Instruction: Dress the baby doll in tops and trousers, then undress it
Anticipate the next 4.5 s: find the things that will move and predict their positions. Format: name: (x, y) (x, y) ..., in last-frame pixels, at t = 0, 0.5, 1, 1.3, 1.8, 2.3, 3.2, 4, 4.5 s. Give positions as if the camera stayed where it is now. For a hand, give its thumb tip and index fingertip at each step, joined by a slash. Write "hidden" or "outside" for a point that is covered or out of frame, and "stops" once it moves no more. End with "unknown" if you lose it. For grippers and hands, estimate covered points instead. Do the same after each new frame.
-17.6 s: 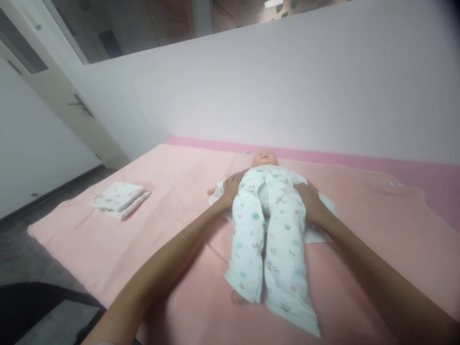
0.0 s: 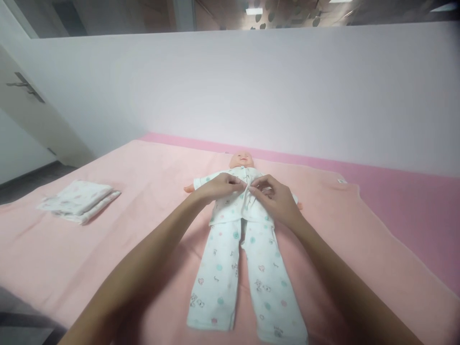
left hand: (246, 189)/(243, 193) (249, 191)/(243, 196) (253, 190)/(241, 199) (257, 199)/(248, 197) (254, 190)/(247, 189) (254, 192)/(243, 185) (250, 188)/(246, 186) (248, 186)/(243, 181) (249, 188)/(243, 183)

